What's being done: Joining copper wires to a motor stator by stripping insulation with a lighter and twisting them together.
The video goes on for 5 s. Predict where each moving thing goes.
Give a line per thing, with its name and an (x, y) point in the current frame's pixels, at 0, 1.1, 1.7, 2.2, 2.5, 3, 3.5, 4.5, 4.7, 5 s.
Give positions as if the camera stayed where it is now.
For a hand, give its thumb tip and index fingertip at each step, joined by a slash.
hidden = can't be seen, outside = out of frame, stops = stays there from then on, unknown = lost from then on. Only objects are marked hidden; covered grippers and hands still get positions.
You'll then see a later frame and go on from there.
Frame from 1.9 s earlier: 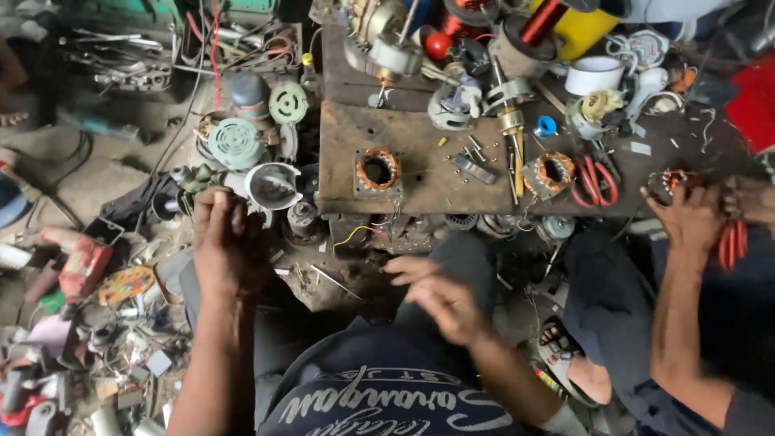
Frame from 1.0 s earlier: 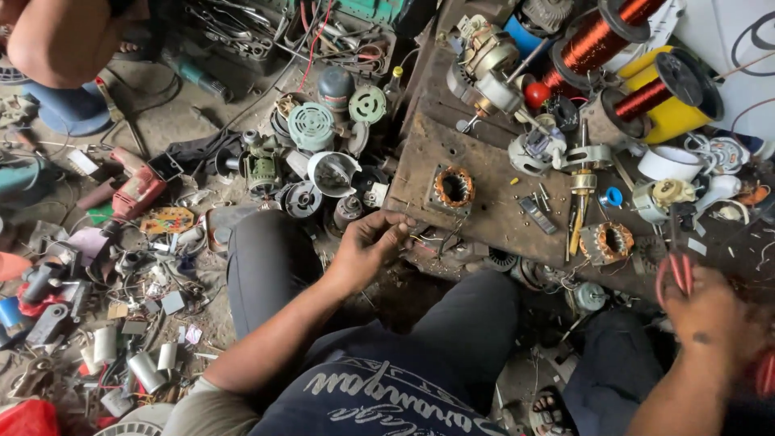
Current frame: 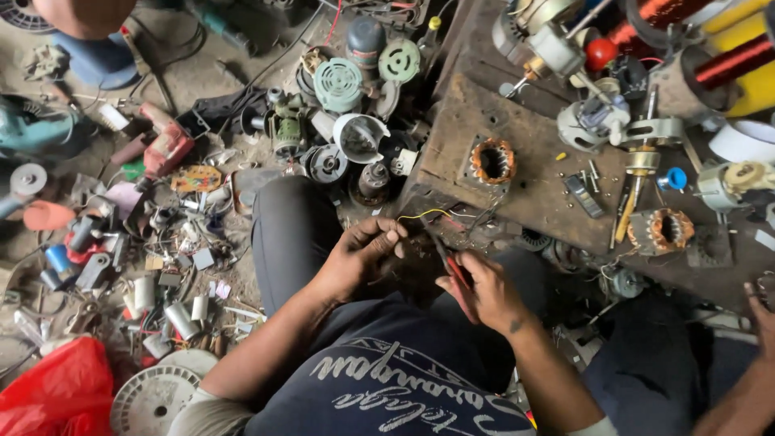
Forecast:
red-handled scissors: (454, 270) (454, 255) (454, 262) (468, 261) (476, 253) (446, 278) (443, 286) (451, 290) stops
thin tan lead wire: (403, 234) (420, 253) (412, 244) (417, 233) (419, 233) (407, 228) (414, 242) (427, 243) (431, 247) (432, 248)
left hand: (396, 233)/(403, 234) (412, 254)/(414, 259) (403, 234)/(408, 234) (379, 215)/(385, 212) (381, 219)/(384, 216) (402, 233)/(405, 236) (412, 241)/(417, 253) (419, 245)/(427, 261) (426, 251)/(430, 265) (430, 252)/(426, 267)
right hand: (441, 280)/(452, 273) (435, 254)/(447, 243) (442, 269)/(439, 264) (439, 272)/(444, 261) (441, 260)/(448, 254) (434, 290)/(449, 272) (428, 294)/(445, 293) (441, 294)/(452, 285) (437, 293)/(455, 279) (436, 288)/(455, 279)

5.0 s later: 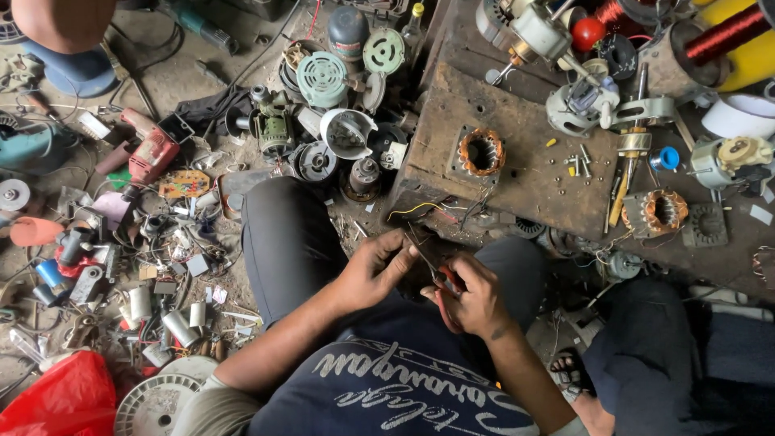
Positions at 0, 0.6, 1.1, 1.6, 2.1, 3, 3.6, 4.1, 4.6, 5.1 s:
red-handled scissors: (440, 281) (440, 278) (445, 281) (453, 287) (714, 242) (702, 228) stops
thin tan lead wire: (417, 245) (419, 248) (429, 239) (421, 251) (425, 219) (482, 174) hidden hidden hidden hidden
left hand: (415, 248)/(412, 264) (414, 247)/(420, 269) (428, 240)/(439, 248) (426, 254)/(426, 269) (429, 229)/(436, 228) (492, 185)/(501, 170) (479, 183)/(477, 166) (426, 127)/(425, 128) stops
right hand: (424, 284)/(442, 274) (424, 289)/(443, 275) (438, 287)/(428, 299) (443, 300)/(453, 296) (693, 238)/(698, 254) (501, 172)/(505, 170) (547, 220)/(545, 217) (513, 279)/(530, 268) (520, 279)/(532, 270) (520, 278)/(531, 269)

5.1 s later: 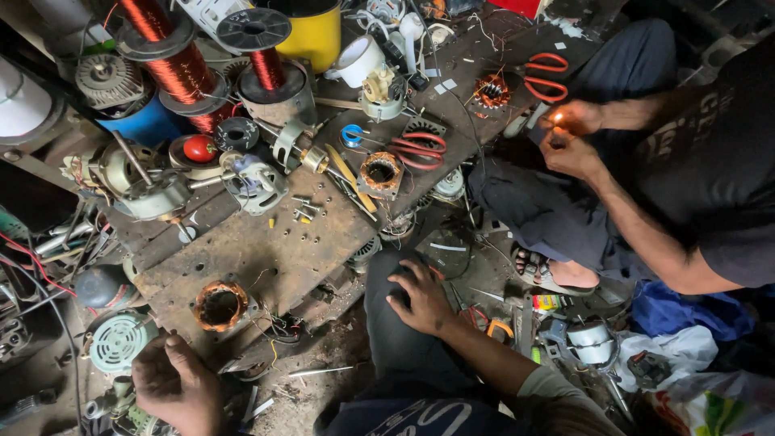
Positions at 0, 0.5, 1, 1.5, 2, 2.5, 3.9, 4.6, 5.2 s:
dark lighter: hidden hidden hidden hidden hidden (315, 319) (282, 313) (300, 253) hidden
thin tan lead wire: hidden hidden hidden hidden (218, 357) (254, 327) (245, 331) (235, 345) (232, 345)
left hand: (167, 342)/(171, 341) (169, 341)/(173, 339) (174, 338)/(175, 334) (178, 356)/(178, 350) (229, 355)/(223, 350) (257, 331)/(250, 326) (245, 335)/(238, 326) (245, 343)/(228, 328) (235, 337)/(230, 327)
right hand: (389, 298)/(390, 280) (390, 298)/(390, 281) (429, 235)/(426, 229) (464, 143)/(461, 136) (475, 152)/(470, 141) (313, 295)/(309, 321) (271, 295)/(286, 327) (291, 254)/(300, 263) (241, 318)/(233, 324)

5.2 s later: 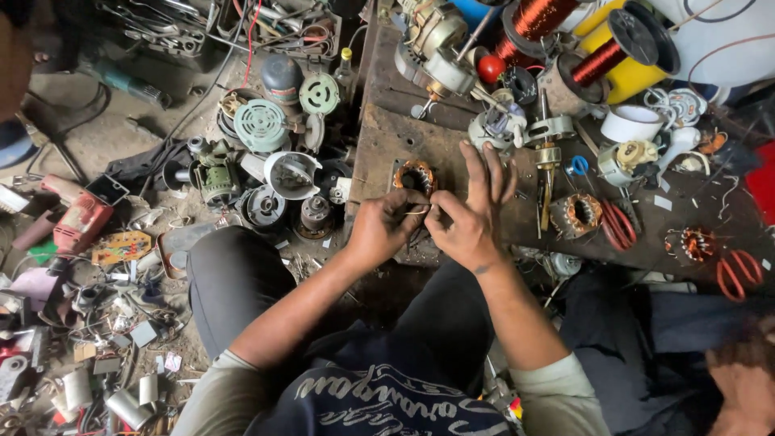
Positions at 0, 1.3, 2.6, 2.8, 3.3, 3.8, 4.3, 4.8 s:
thin tan lead wire: (417, 212) (427, 202) stops
right hand: (437, 202)/(436, 201) (444, 202)/(444, 201) (434, 203)/(434, 205) (434, 203)/(436, 205) (440, 201)/(433, 200) (437, 202)/(432, 201) (441, 199)/(439, 194) (451, 192)/(448, 198)

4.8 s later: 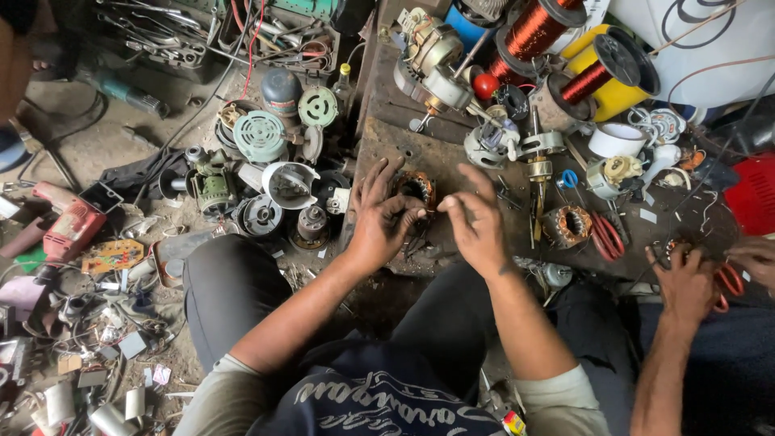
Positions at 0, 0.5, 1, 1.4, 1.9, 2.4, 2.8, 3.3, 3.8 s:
thin tan lead wire: (430, 211) (425, 209) (426, 209) (428, 205) (429, 206) (421, 203) (421, 208) (426, 209) (405, 233)
left hand: (425, 209)/(422, 208) (426, 210)/(422, 207) (422, 209)/(423, 208) (422, 206)/(422, 206) (425, 207)/(424, 206) (415, 205)/(416, 202) (397, 219)/(395, 208) (408, 235)/(414, 203) (401, 223)/(416, 177)
right hand: (449, 200)/(446, 206) (433, 207)/(432, 208) (436, 207)/(434, 208) (442, 202)/(440, 202) (440, 200)/(441, 203) (435, 201)/(435, 202) (436, 205)/(436, 203) (441, 207)/(441, 202) (412, 241)/(420, 236)

